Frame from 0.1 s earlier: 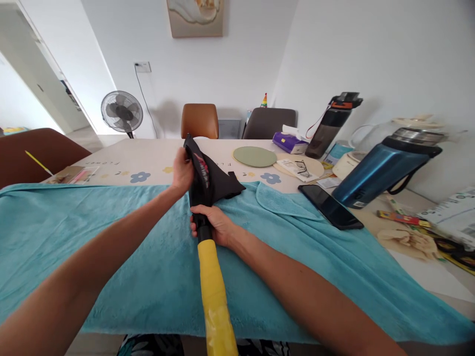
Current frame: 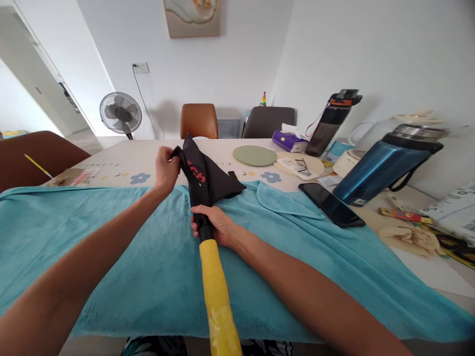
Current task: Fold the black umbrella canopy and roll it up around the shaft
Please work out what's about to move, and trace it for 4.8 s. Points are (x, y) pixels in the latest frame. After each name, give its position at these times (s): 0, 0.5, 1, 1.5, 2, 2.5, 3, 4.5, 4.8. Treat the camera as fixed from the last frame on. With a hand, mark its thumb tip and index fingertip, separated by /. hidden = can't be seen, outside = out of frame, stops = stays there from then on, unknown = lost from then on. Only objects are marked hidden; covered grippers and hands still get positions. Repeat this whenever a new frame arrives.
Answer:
left hand: (179, 162)/(178, 157) (166, 185)/(173, 187) (170, 191)/(180, 192) (165, 192)/(177, 193) (154, 183)/(157, 185) (151, 184)/(158, 186) (186, 194)/(195, 177) unknown
right hand: (192, 210)/(194, 213) (192, 209)/(195, 213) (194, 207)/(195, 211) (207, 195)/(197, 210) (199, 199)/(196, 211) (195, 205)/(198, 211) (194, 205)/(197, 211) (198, 197)/(197, 206) (197, 200)/(199, 209)

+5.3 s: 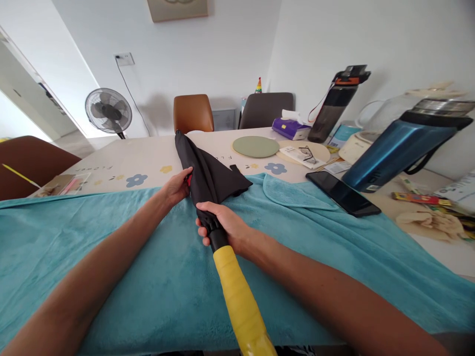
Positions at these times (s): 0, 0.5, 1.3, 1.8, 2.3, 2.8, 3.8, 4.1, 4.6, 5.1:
left hand: (193, 169)/(196, 173) (184, 169)/(182, 169) (206, 178)/(211, 175) (219, 172)/(217, 161) (225, 175)/(221, 176) (225, 176)/(222, 177) (224, 176)/(219, 175) (223, 176)/(219, 176) (223, 176)/(219, 176) (224, 176)/(222, 171)

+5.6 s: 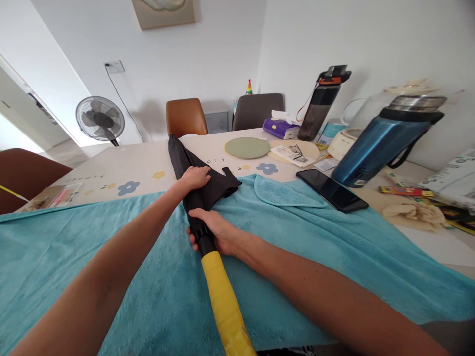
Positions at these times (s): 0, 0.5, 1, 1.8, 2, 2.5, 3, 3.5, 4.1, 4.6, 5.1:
left hand: (209, 176)/(210, 171) (212, 181)/(225, 179) (215, 172)/(217, 171) (169, 171)/(172, 170) (166, 184)/(168, 184) (172, 188)/(178, 191) unknown
right hand: (190, 213)/(189, 223) (192, 214)/(189, 221) (191, 214)/(190, 221) (191, 212)/(191, 219) (190, 213)/(192, 220) (189, 213)/(190, 221) (190, 212)/(192, 220) (193, 206)/(195, 214) (192, 204)/(195, 213) (192, 207)/(192, 217) (192, 210)/(193, 218)

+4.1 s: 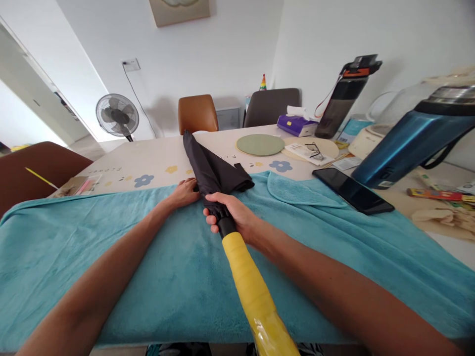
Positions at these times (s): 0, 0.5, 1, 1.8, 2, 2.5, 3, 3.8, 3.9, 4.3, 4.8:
black umbrella with yellow handle: (210, 188) (210, 189) (209, 192) (209, 195) stops
left hand: (199, 191)/(203, 190) (203, 195)/(204, 193) (197, 192)/(201, 193) (200, 175)/(202, 176) stops
right hand: (207, 198)/(209, 206) (206, 200)/(207, 210) (206, 203)/(207, 211) (204, 207)/(205, 213) stops

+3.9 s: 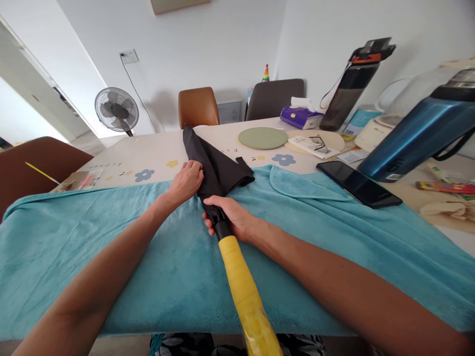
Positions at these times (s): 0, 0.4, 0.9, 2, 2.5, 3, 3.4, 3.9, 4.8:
left hand: (201, 170)/(203, 171) (200, 171)/(203, 171) (200, 170)/(203, 171) (209, 171)/(211, 164) (214, 168)/(207, 167) (206, 166)/(207, 168) (207, 167)/(208, 169) unknown

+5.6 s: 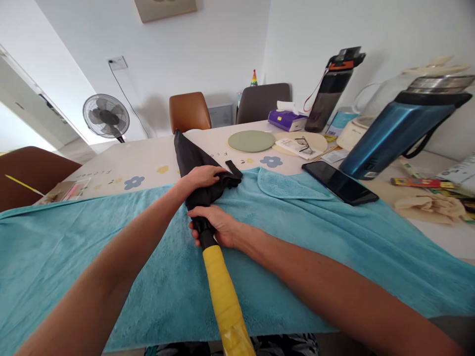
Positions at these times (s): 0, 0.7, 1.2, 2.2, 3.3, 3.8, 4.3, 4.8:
left hand: (218, 178)/(228, 172) (223, 174)/(228, 174) (228, 179)/(227, 176) (224, 178)/(225, 179) (221, 168)/(222, 172) (196, 154)/(201, 153) (189, 158)/(191, 160) (209, 179)/(207, 169)

